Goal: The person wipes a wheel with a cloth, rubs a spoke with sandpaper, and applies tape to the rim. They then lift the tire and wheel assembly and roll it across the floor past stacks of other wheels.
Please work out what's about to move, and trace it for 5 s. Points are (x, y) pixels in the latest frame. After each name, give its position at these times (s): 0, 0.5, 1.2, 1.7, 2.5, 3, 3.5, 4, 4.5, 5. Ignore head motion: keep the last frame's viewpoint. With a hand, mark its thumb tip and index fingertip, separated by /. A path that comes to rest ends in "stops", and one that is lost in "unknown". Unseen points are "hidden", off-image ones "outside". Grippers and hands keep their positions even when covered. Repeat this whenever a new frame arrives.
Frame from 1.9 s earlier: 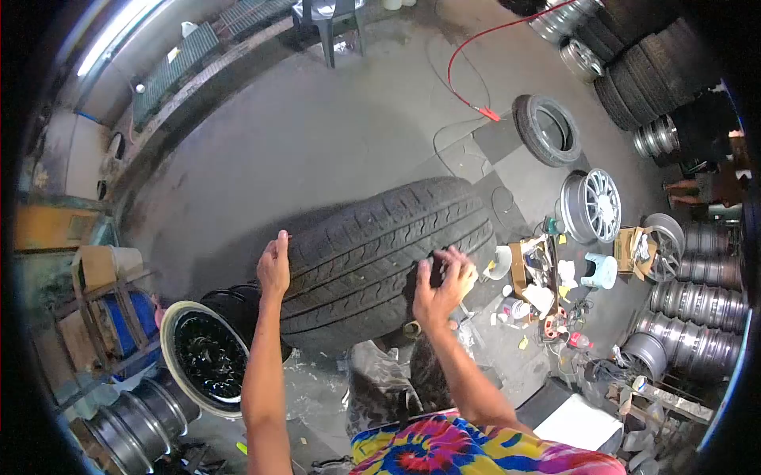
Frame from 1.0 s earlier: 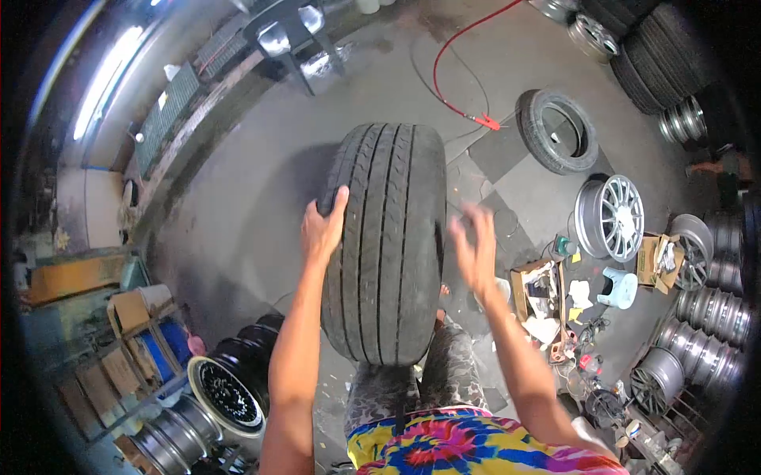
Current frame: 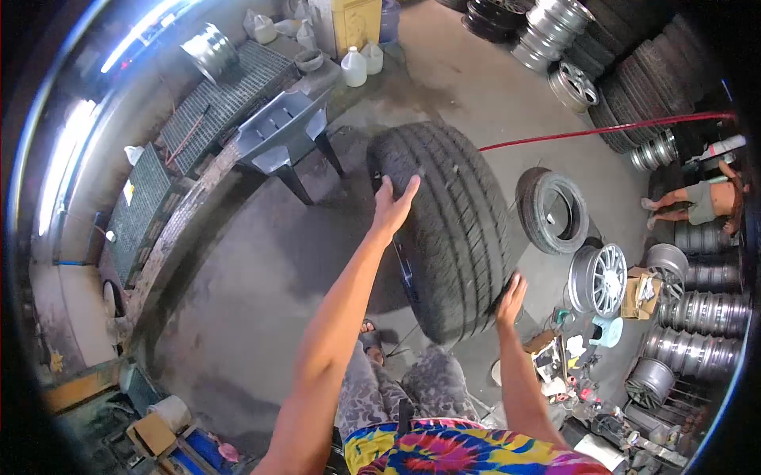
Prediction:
black tire on dark blue alloy wheel: (440, 232) (455, 152) (463, 92) (485, 88) (548, 70) (570, 97) (592, 107) (607, 119) (620, 130) (643, 143)
left hand: (417, 175)/(379, 176) (476, 161)/(419, 132) (483, 69)/(464, 65) (497, 62)/(489, 44) (559, 48)/(550, 58) (590, 82)/(578, 72) (627, 105)/(612, 102) (626, 106)/(619, 98) (642, 124)/(633, 113) (657, 154)/(647, 147)
right hand: (511, 277)/(515, 268) (519, 139)/(516, 154) (531, 121)/(526, 144) (564, 123)/(554, 141) (565, 92)/(569, 110) (616, 134)/(609, 156) (603, 134)/(593, 146) (645, 161)/(642, 176) (650, 174)/(650, 183) (649, 151)/(646, 161)

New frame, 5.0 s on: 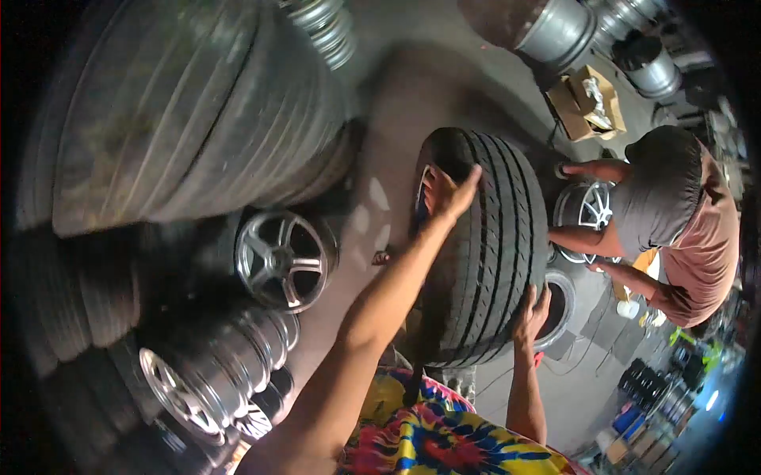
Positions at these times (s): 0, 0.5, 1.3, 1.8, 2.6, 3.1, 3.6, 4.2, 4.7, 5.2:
black tire on dark blue alloy wheel: (478, 247) (479, 134) (465, 9) outside outside outside outside outside outside hidden
left hand: (480, 167)/(427, 159) (402, 193)/(409, 193) (442, 4)/(422, 13) outside outside outside outside outside unknown
right hand: (532, 284)/(542, 274) (556, 110)/(562, 98) outside outside outside outside outside outside unknown

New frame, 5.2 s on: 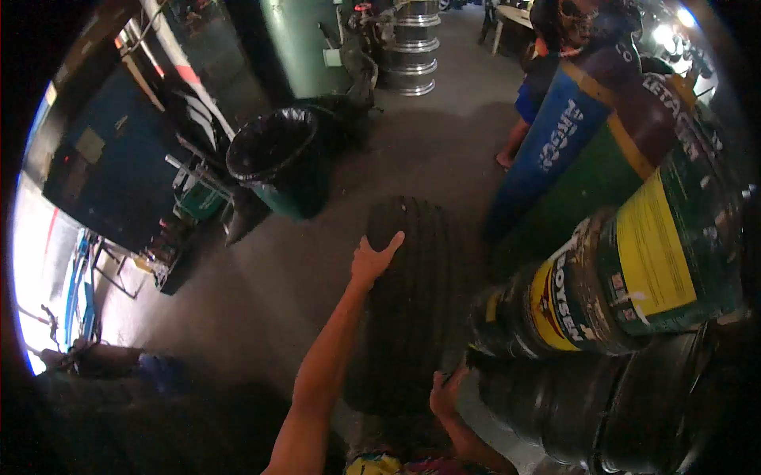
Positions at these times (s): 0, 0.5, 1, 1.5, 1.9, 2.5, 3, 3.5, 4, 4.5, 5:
black tire on dark blue alloy wheel: (408, 303) (393, 227) (406, 172) (418, 130) (415, 86) (444, 59) (456, 43) (464, 30) (467, 19) (462, 10) (461, 5)
left hand: (401, 235)/(365, 235) (368, 235)/(349, 214) (394, 135)/(365, 131) (420, 89)/(399, 99) (401, 92)/(383, 82) (437, 46)/(425, 44) (457, 31)/(441, 36) (458, 36)/(443, 31) (463, 8)/(452, 12) outside/(447, 5) outside/(446, 1)
right hand: (431, 372)/(458, 357) (437, 199)/(461, 205) (448, 226)/(457, 225) (452, 149)/(461, 164) (456, 77)/(467, 91) (468, 65)/(481, 77) (480, 54)/(489, 59) (483, 22)/(491, 30) (483, 25)/(493, 33) (475, 17)/(481, 21) (475, 12)/(478, 15)

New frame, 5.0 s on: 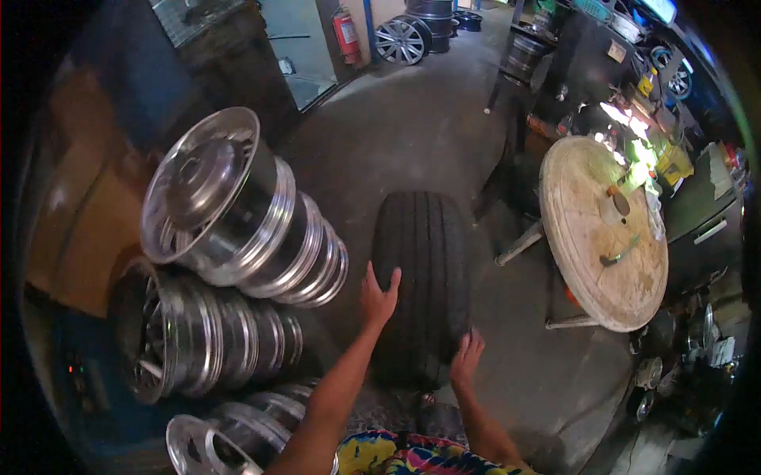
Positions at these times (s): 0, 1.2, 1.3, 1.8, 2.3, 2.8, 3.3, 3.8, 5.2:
black tire on dark blue alloy wheel: (419, 289) (429, 98) (428, 91) (445, 77) (450, 37) (466, 28) (478, 19) (487, 13) (507, 6)
left hand: (399, 269)/(368, 261) (420, 75)/(401, 84) (426, 72)/(405, 82) (434, 65)/(422, 62) (440, 28)/(434, 33) (463, 14)/(461, 21) (475, 9)/(470, 14) (483, 4)/(483, 11) (500, 5)/(498, 10)
right hand: (464, 334)/(473, 324) (460, 119)/(463, 127) (462, 101)/(468, 110) (475, 108)/(482, 116) (480, 42)/(482, 50) (482, 39)/(491, 41) (490, 22)/(498, 25) (498, 14)/(505, 20) (514, 6)/(518, 9)

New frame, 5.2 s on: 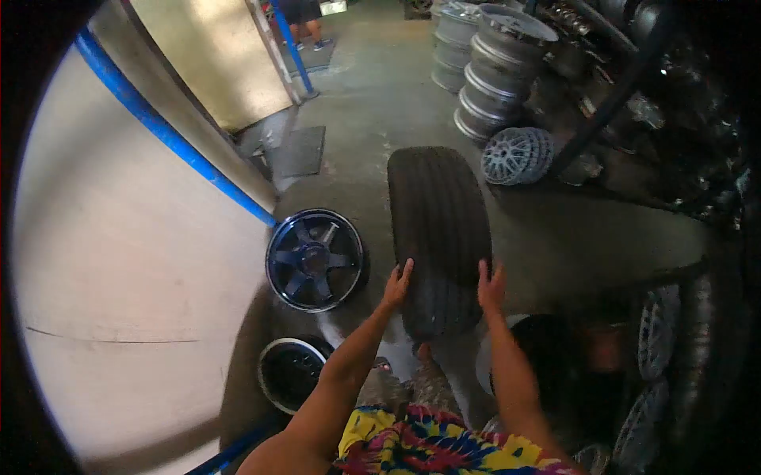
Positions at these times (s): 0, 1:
black tire on dark blue alloy wheel: (439, 241) (413, 120)
left hand: (410, 257)/(401, 256) (396, 90)/(377, 110)
right hand: (482, 256)/(497, 249) (423, 82)/(440, 90)

